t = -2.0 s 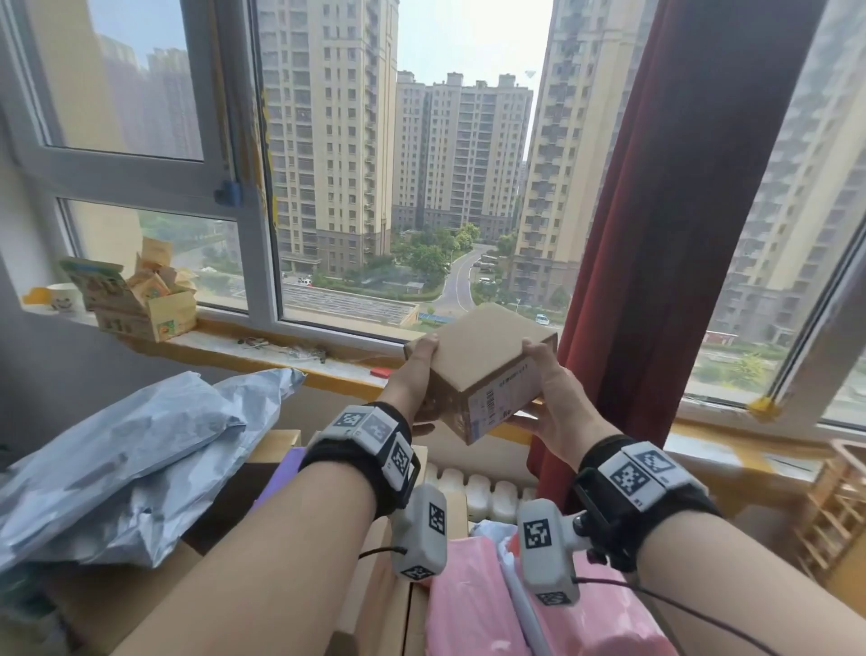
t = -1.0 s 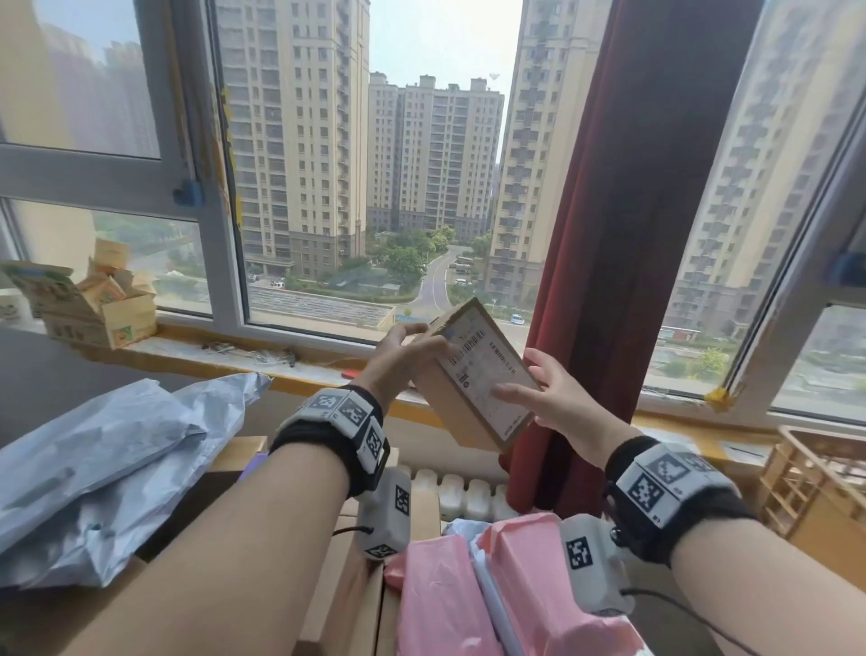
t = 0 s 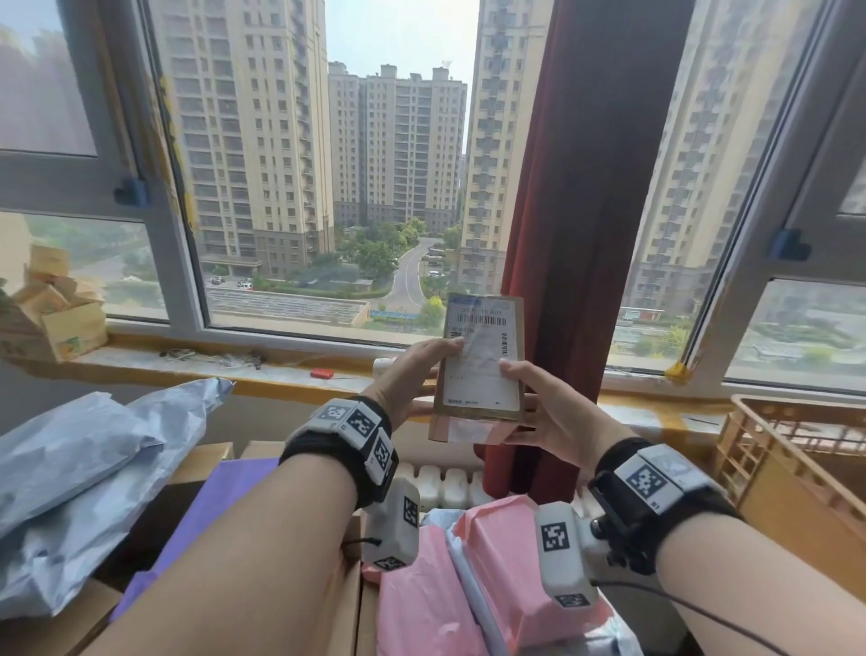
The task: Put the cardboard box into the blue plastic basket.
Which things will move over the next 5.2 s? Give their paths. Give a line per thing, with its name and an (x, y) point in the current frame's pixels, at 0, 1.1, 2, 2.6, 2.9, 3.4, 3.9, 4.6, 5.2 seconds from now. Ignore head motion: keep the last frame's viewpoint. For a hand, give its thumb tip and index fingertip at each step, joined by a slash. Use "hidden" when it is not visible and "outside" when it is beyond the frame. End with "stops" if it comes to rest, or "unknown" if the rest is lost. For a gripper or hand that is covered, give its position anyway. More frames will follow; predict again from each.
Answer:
small cardboard box with white label: (480, 368) (794, 396) outside outside outside outside outside outside outside
left hand: (465, 343)/(470, 353) (756, 356)/(741, 374) outside outside outside outside outside outside outside
right hand: (498, 367)/(488, 374) (814, 393)/(771, 399) outside outside outside outside outside outside outside

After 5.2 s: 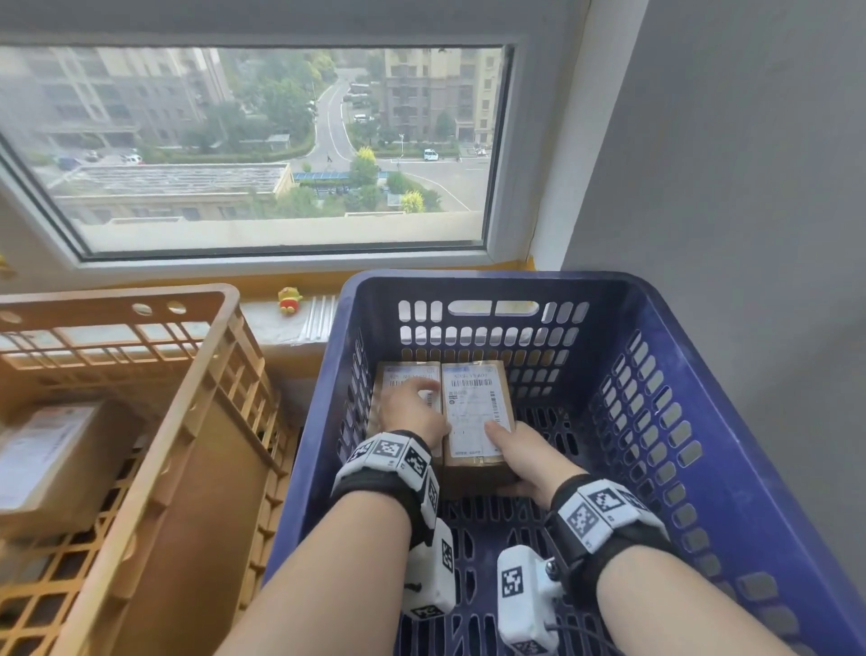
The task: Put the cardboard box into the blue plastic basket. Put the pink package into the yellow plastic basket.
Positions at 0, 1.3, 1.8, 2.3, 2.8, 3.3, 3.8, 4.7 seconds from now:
left hand: (448, 418)/(439, 382) (417, 358)/(421, 352) (178, 384)/(211, 370) outside unknown
right hand: (485, 416)/(487, 428) (469, 344)/(472, 354) (298, 345)/(298, 352) outside unknown

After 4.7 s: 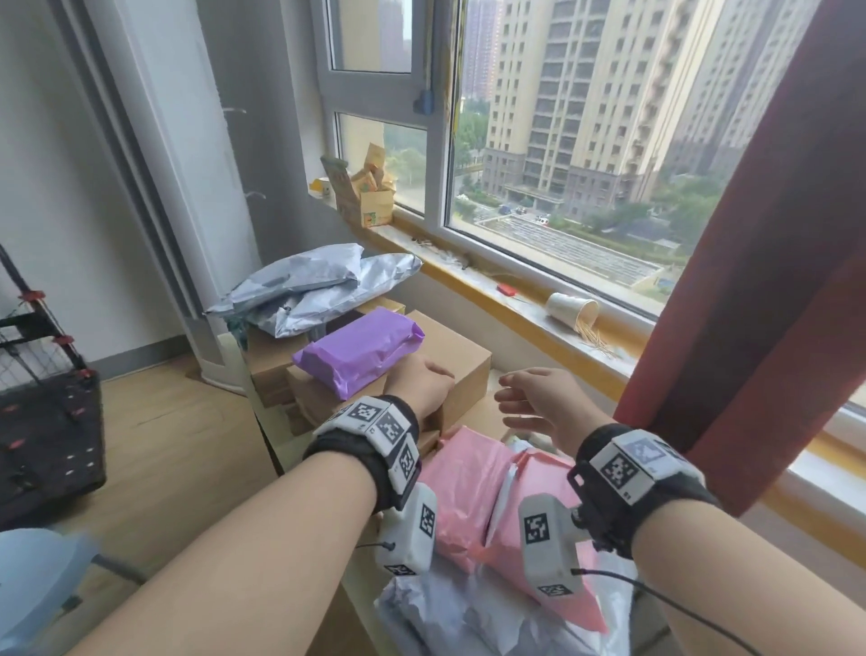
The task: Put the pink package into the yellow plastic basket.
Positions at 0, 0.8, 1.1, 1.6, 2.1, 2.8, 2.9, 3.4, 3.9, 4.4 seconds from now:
pink package with white label: (534, 514) (546, 519) (546, 526) (555, 495) (563, 374) (589, 382) (597, 378) (583, 401) (574, 415) (611, 414)
left hand: (449, 384)/(459, 380) (549, 454)/(537, 462) (554, 463)/(544, 466) (574, 432)/(557, 435) (603, 321)/(587, 311) (542, 373)/(572, 358) (561, 362)/(572, 346) (586, 394)/(574, 320) (592, 427)/(637, 332) (610, 399)/(610, 312)
right hand: (511, 381)/(499, 387) (592, 476)/(584, 476) (593, 499)/(589, 493) (609, 468)/(602, 469) (699, 361)/(654, 408) (619, 401)/(631, 406) (620, 418)/(631, 406) (613, 468)/(619, 403) (592, 409)/(640, 311) (664, 428)/(677, 400)

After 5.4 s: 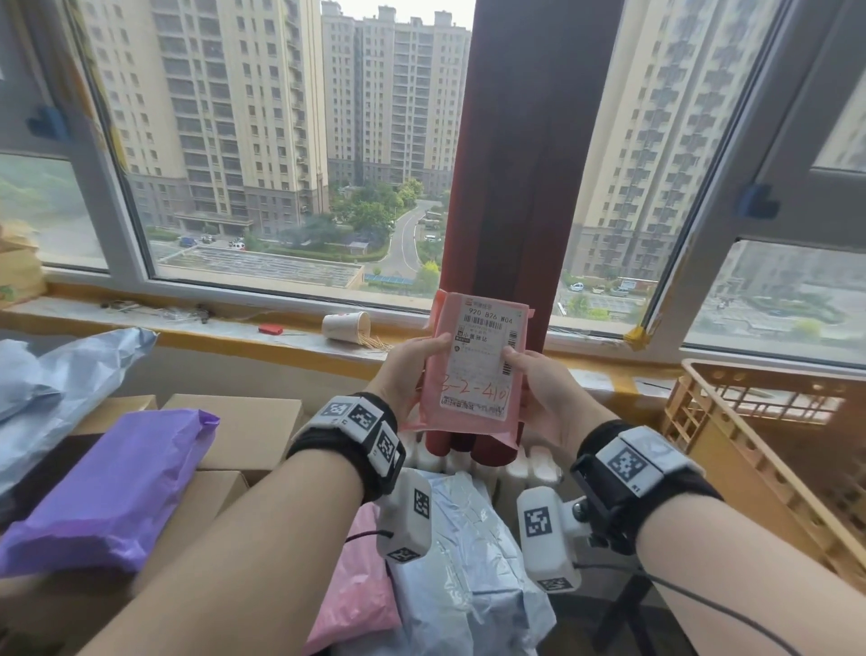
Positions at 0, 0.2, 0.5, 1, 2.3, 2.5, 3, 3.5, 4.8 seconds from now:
pink package with white label: (475, 368) (498, 371) (575, 376) (784, 401) outside outside (774, 456) (736, 446) (740, 461)
left hand: (450, 339)/(463, 349) (474, 342)/(484, 352) (541, 343)/(545, 351) (742, 367)/(720, 370) outside/(864, 413) (844, 429)/(833, 433) (725, 436)/(699, 431) (722, 448)/(695, 425) (755, 433)/(740, 426)
right hand: (505, 352)/(491, 355) (532, 356)/(516, 356) (609, 359)/(584, 361) (806, 373)/(772, 382) outside outside (791, 459)/(781, 459) (748, 446)/(740, 454) (802, 426)/(798, 429)

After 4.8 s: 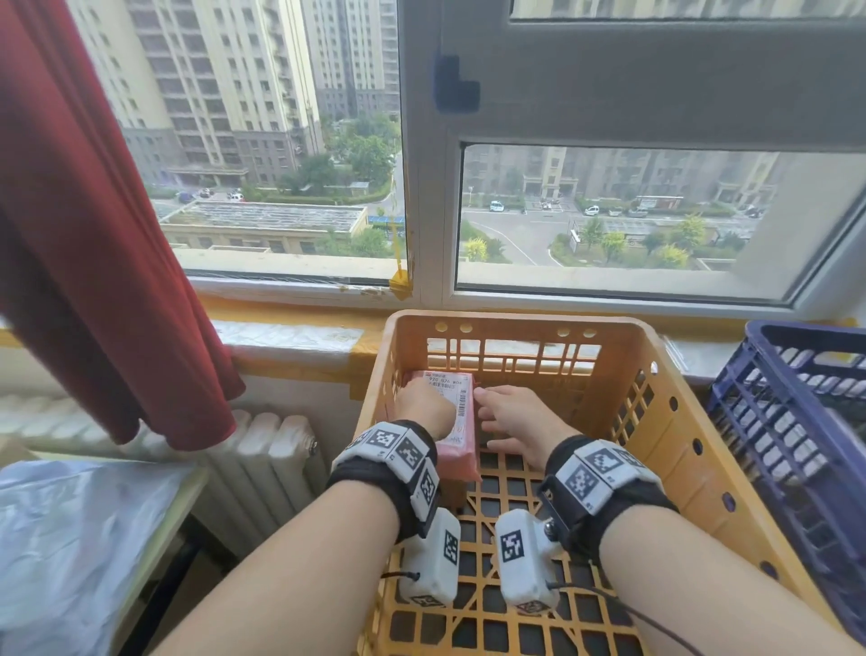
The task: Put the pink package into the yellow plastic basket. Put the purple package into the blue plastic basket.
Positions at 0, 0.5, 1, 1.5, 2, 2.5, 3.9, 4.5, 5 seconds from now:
left hand: (437, 402)/(438, 392) (415, 379)/(435, 366) (224, 432)/(241, 435) outside outside outside outside outside outside
right hand: (481, 393)/(478, 397) (458, 365)/(456, 377) (294, 381)/(294, 397) outside outside outside outside outside outside

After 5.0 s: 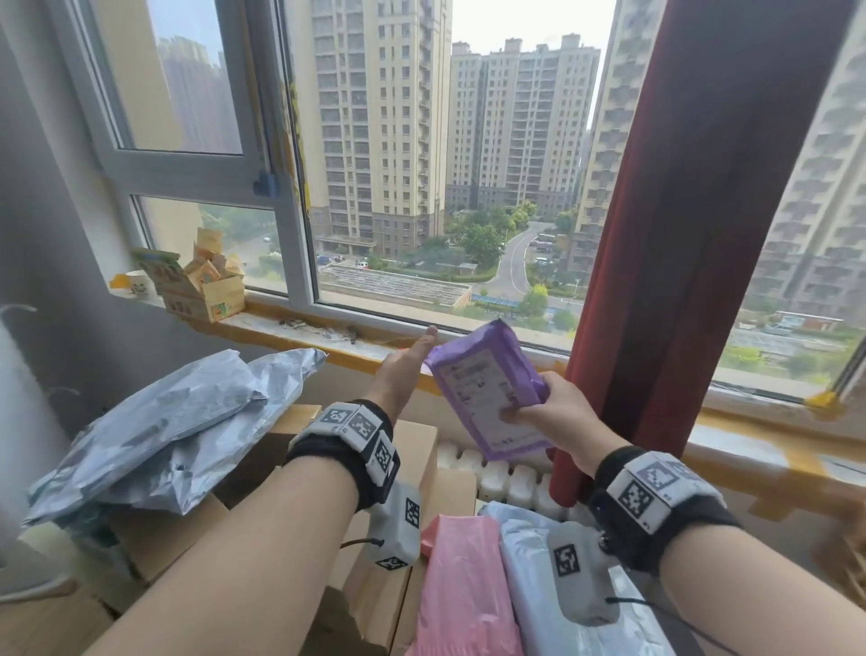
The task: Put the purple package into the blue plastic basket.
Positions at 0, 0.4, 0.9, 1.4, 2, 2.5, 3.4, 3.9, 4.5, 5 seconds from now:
purple package with white label: (489, 388) (493, 370) (505, 394) (514, 404) (544, 439) (637, 522) outside outside outside outside
left hand: (434, 325)/(426, 349) (490, 372)/(480, 368) (484, 368)/(492, 390) (492, 380)/(500, 401) (519, 412)/(526, 435) (624, 500)/(620, 510) outside outside outside outside
right hand: (502, 414)/(512, 389) (505, 377)/(500, 381) (536, 388)/(521, 392) (547, 399)/(532, 408) (576, 435)/(563, 442) (685, 524)/(665, 532) outside outside outside outside

